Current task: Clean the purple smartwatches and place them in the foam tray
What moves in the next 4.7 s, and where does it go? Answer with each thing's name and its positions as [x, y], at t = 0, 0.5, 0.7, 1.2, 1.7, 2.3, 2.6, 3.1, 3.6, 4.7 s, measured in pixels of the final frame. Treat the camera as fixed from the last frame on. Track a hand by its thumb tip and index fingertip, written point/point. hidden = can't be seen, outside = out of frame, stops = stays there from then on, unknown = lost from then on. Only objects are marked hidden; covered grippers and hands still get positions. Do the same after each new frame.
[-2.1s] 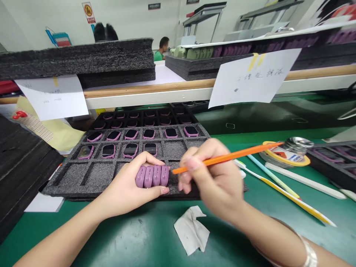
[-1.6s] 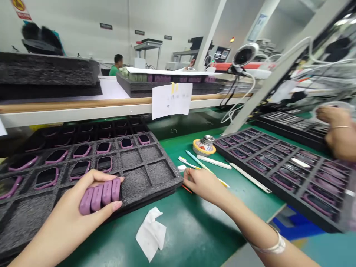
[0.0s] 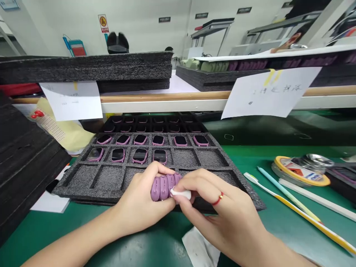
small white cleaning pad: [181, 194] [181, 197] [182, 188] [182, 188] [183, 189] [224, 154] [230, 155] [259, 195] stops
white wiping cloth: [200, 248] [200, 248] [200, 248] [200, 248] [200, 248] [200, 248] [200, 248] [200, 248] [198, 203] [196, 244]
purple smartwatch: [178, 182] [175, 179] [174, 177] [175, 177] [176, 178] [177, 187] [178, 189] [177, 189] [178, 188] [178, 192]
purple smartwatch: [171, 185] [168, 182] [168, 183] [170, 185] [170, 186] [169, 188] [169, 189] [169, 188] [170, 188] [169, 192]
left hand: [180, 196]/[173, 178] [180, 196]/[168, 178] [180, 195]/[168, 178] [181, 197]/[169, 180] [183, 198]/[169, 180] [181, 204]/[170, 181] [181, 205]/[169, 181] [180, 205]/[175, 175] [180, 204]/[171, 180] [181, 209]/[171, 184]
right hand: [182, 192]/[178, 195] [177, 192]/[179, 200] [175, 184]/[179, 192] [175, 182]/[180, 191] [176, 186]/[183, 194] [220, 149]/[223, 154] [230, 154]/[237, 153] [244, 176]/[250, 178] [199, 216]/[189, 216] [193, 226]/[204, 242]

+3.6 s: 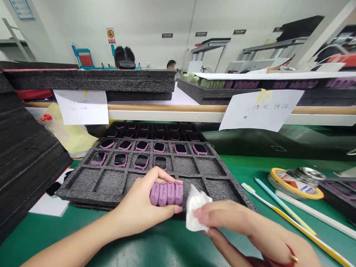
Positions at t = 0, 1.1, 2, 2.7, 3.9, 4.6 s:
white wiping cloth: [197, 209] [194, 251] [188, 243] stops
purple smartwatch: [179, 194] [179, 198] [189, 205] [189, 203] [178, 201] [162, 175]
purple smartwatch: [171, 194] [170, 197] [180, 206] [180, 199] [169, 199] [150, 180]
purple smartwatch: [163, 194] [162, 197] [170, 208] [170, 197] [160, 200] [145, 184]
purple smartwatch: [155, 194] [153, 197] [161, 214] [160, 195] [151, 201] [140, 188]
left hand: [180, 210]/[172, 187] [182, 215]/[172, 190] [194, 235]/[191, 192] [192, 231]/[187, 191] [184, 210]/[182, 188] [158, 169]/[158, 161]
right hand: [199, 221]/[190, 220] [193, 232]/[203, 248] [155, 232]/[158, 159] [159, 208]/[171, 154] [179, 168]/[161, 174] [161, 197]/[172, 180]

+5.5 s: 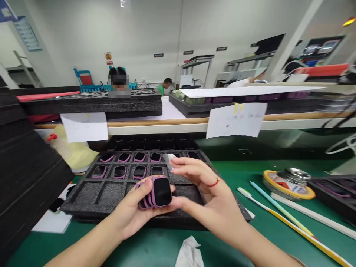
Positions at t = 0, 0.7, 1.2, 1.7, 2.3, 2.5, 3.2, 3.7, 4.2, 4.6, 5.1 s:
purple smartwatch: [162, 192] [160, 203] [161, 204] [162, 201] [162, 202] [160, 201] [187, 198] [182, 202] stops
purple smartwatch: [152, 196] [146, 205] [148, 205] [150, 203] [148, 202] [146, 204] [140, 195] [160, 204] [160, 204] [158, 202] [158, 202]
purple smartwatch: [147, 199] [141, 208] [143, 208] [145, 206] [143, 204] [141, 206] [135, 209] [149, 207] [148, 208] [147, 205] [147, 206]
purple smartwatch: [142, 202] [136, 209] [137, 208] [139, 205] [137, 203] [136, 205] [140, 208] [143, 210] [142, 211] [141, 208] [141, 208]
left hand: [153, 175]/[165, 180] [146, 189]/[164, 185] [147, 190]/[164, 186] [151, 190]/[164, 184] [150, 180]/[165, 185] [149, 182]/[164, 183] [145, 173]/[154, 183] [155, 179]/[168, 188] [155, 180]/[172, 187] [151, 177]/[169, 193] [153, 177]/[170, 193]
right hand: [170, 193]/[173, 174] [156, 219]/[157, 184] [181, 202]/[181, 176] unknown

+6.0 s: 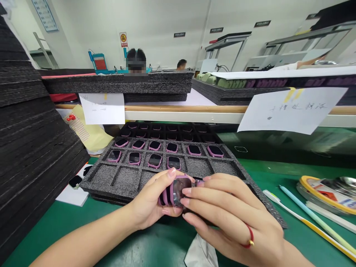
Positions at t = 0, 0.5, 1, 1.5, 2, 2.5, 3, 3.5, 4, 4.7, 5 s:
purple smartwatch: [181, 191] [182, 196] [182, 197] [224, 167] stops
purple smartwatch: [169, 194] [167, 194] [168, 196] [167, 190] [181, 193] [179, 193] [180, 193] [180, 193] [180, 194] [182, 195] [182, 192]
left hand: [179, 167]/[189, 183] [178, 170]/[181, 184] [179, 171]/[187, 185] [175, 165]/[179, 183] [179, 166]/[191, 191] [178, 165]/[195, 185] [180, 169]/[194, 188] [178, 166]/[196, 187] [181, 169]/[195, 190] [176, 163]/[187, 187] [179, 163]/[190, 188]
right hand: [188, 212]/[179, 201] [178, 209]/[185, 178] [185, 203]/[181, 176] [223, 167]/[219, 157] [184, 203]/[190, 206] [192, 203]/[196, 174] [176, 208]/[179, 176] [184, 206]/[190, 170] [213, 219]/[190, 209] [180, 206]/[182, 177] [180, 201]/[182, 175]

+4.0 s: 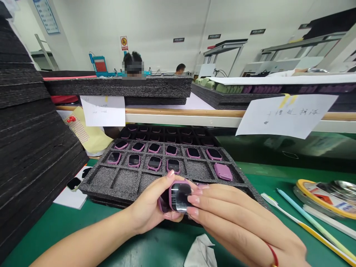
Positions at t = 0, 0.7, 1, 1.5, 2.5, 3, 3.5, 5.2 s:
purple smartwatch: [181, 197] [181, 199] [180, 197] [180, 203] [198, 166] stops
purple smartwatch: [165, 201] [163, 200] [163, 199] [163, 203] [154, 185] [164, 191] [169, 190] [184, 198]
left hand: [181, 171]/[195, 193] [177, 166]/[188, 190] [179, 166]/[190, 191] [182, 167]/[192, 193] [169, 163]/[175, 184] [170, 178]/[168, 170] [177, 169]/[182, 180] [179, 168]/[201, 192]
right hand: [213, 222]/[190, 212] [180, 209]/[183, 180] [181, 204]/[182, 178] [183, 208]/[180, 180] [204, 166]/[197, 158] [174, 221]/[178, 196] [177, 216]/[187, 205] [215, 200]/[206, 193]

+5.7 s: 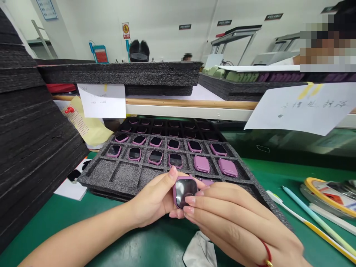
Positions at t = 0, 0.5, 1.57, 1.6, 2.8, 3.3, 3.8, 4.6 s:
purple smartwatch: [186, 193] [183, 198] [245, 196] stops
purple smartwatch: [175, 160] [175, 160] [175, 160] [175, 160] hidden hidden hidden [204, 196]
purple smartwatch: [156, 157] [156, 157] [156, 157] [156, 157] [151, 156] hidden hidden [195, 193]
purple smartwatch: [135, 154] [135, 154] [135, 154] [135, 154] [135, 154] [128, 152] [141, 161] [183, 187]
purple smartwatch: [114, 151] [114, 151] [114, 151] [114, 151] [114, 151] [114, 151] [110, 151] [172, 184]
left hand: [181, 163]/[207, 192] [179, 164]/[189, 191] [198, 188]/[197, 201] [199, 191]/[198, 204] [192, 212]/[198, 207] [196, 215]/[195, 206] [192, 213]/[195, 208] [172, 155]/[194, 169]
right hand: [202, 213]/[185, 217] [180, 210]/[184, 180] [263, 167]/[249, 162] [264, 164]/[250, 160] [151, 162]/[149, 151] [126, 158]/[125, 148] [110, 155]/[106, 148] [179, 193]/[182, 160]

